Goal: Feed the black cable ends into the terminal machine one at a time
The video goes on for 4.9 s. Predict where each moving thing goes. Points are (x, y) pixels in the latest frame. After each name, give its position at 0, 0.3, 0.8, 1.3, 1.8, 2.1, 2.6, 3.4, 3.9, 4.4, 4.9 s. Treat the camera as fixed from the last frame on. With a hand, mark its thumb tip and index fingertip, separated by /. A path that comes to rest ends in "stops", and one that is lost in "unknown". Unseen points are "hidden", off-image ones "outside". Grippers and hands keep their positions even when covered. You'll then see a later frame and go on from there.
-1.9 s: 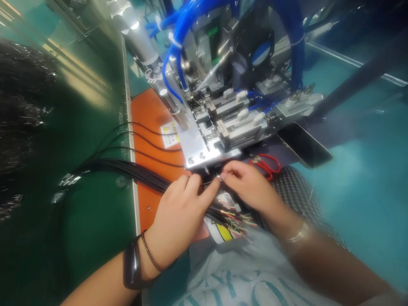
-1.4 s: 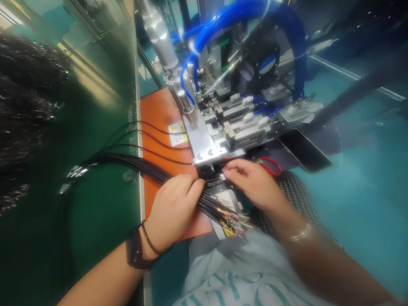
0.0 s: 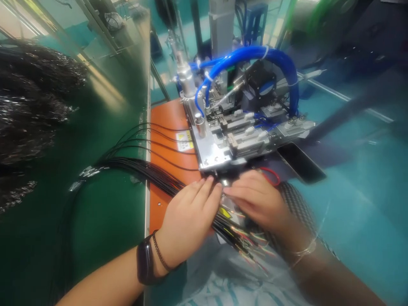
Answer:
left hand: (210, 205)/(219, 186) (210, 198)/(217, 186) (212, 194)/(209, 195) (208, 195)/(219, 182) (211, 193)/(222, 185) (209, 193)/(220, 184) (210, 195)/(224, 183) (209, 194)/(214, 190) (199, 206)/(209, 187) (212, 202)/(219, 183) (214, 193)/(212, 190)
right hand: (232, 197)/(223, 194) (231, 192)/(228, 191) (229, 186)/(225, 185) (225, 184)/(223, 188) (231, 183)/(230, 189) (230, 182)/(231, 185) (232, 180)/(229, 181) (228, 178)/(228, 181) (228, 202)/(218, 200) (235, 189)/(230, 190) (229, 194)/(225, 191)

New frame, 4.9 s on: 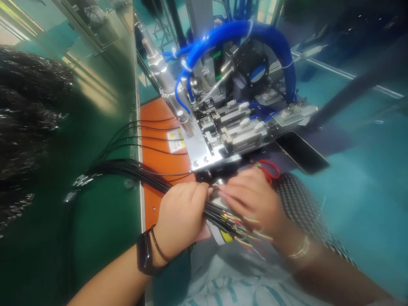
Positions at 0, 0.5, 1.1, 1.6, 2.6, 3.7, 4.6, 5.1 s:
left hand: (208, 195)/(206, 192) (204, 195)/(206, 189) (204, 197)/(215, 184) (206, 199)/(215, 185) (197, 204)/(204, 192) (196, 196)/(199, 195) (203, 197)/(207, 193) (203, 191)/(198, 196)
right hand: (223, 195)/(218, 194) (218, 185)/(216, 189) (227, 181)/(226, 187) (226, 180)/(224, 180) (224, 178)/(223, 182) (219, 195)/(216, 187) (225, 191)/(220, 189) (223, 185)/(218, 186)

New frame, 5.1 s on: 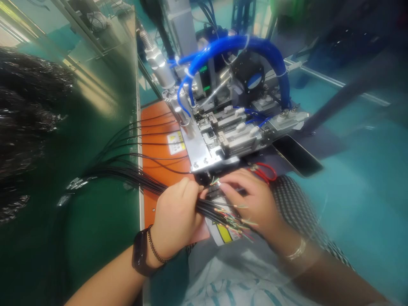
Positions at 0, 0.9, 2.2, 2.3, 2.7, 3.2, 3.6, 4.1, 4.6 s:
left hand: (203, 192)/(198, 197) (198, 194)/(215, 185) (200, 199)/(209, 189) (199, 201)/(206, 193) (189, 212)/(202, 190) (201, 201)/(208, 185) (205, 198)/(206, 190) (206, 198)/(207, 193) (200, 197)/(211, 182)
right hand: (222, 185)/(218, 186) (224, 182)/(224, 188) (222, 178)/(222, 180) (222, 179)/(223, 182) (229, 195)/(219, 192) (213, 195)/(207, 194) (223, 186)/(221, 187) (220, 185)/(216, 187) (221, 183)/(219, 184)

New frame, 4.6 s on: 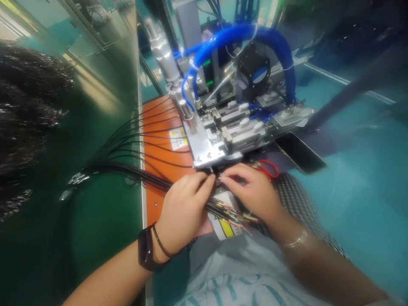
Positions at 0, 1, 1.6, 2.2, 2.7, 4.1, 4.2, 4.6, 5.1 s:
left hand: (202, 192)/(214, 178) (203, 192)/(218, 181) (205, 193)/(221, 179) (201, 193)/(208, 185) (200, 201)/(205, 186) (207, 195)/(215, 182) (207, 193)/(212, 182) (205, 191)/(203, 192) (202, 196)/(213, 187)
right hand: (224, 178)/(222, 180) (228, 180)/(228, 183) (227, 175)/(226, 178) (225, 174)/(221, 174) (227, 175)/(228, 175) (226, 186)/(222, 188) (227, 184)/(223, 183) (217, 194)/(212, 192) (221, 183)/(217, 187)

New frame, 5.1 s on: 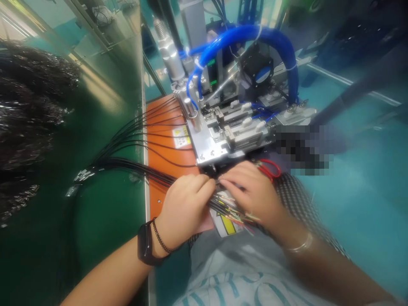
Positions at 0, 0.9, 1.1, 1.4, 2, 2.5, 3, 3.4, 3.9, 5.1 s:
bundle of black cables: (156, 175) (158, 174) (158, 175) (158, 175) (153, 177) (149, 176) (151, 180) (142, 170) (146, 164) (149, 168)
left hand: (204, 193)/(215, 185) (210, 190)/(223, 177) (211, 190)/(223, 177) (210, 190)/(223, 177) (213, 190)/(221, 177) (210, 193)/(211, 195) (202, 200)/(207, 189) (193, 192)/(202, 186) (188, 186)/(207, 177) (195, 192)/(203, 183)
right hand: (224, 180)/(219, 184) (230, 177)/(230, 181) (229, 175)/(228, 177) (230, 173)/(228, 176) (227, 173)/(222, 172) (228, 173)/(229, 176) (238, 175)/(235, 170) (336, 162)/(351, 151) (295, 168)/(312, 143) (292, 173)/(324, 150)

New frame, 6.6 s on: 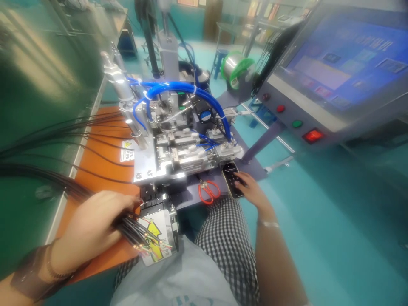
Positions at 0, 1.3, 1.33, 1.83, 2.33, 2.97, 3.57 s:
right hand: (237, 182)/(234, 173) (239, 182)/(242, 168) (239, 183)/(242, 168) (236, 182)/(233, 175) (237, 183)/(236, 174) (242, 186)/(244, 169) (240, 181)/(242, 168)

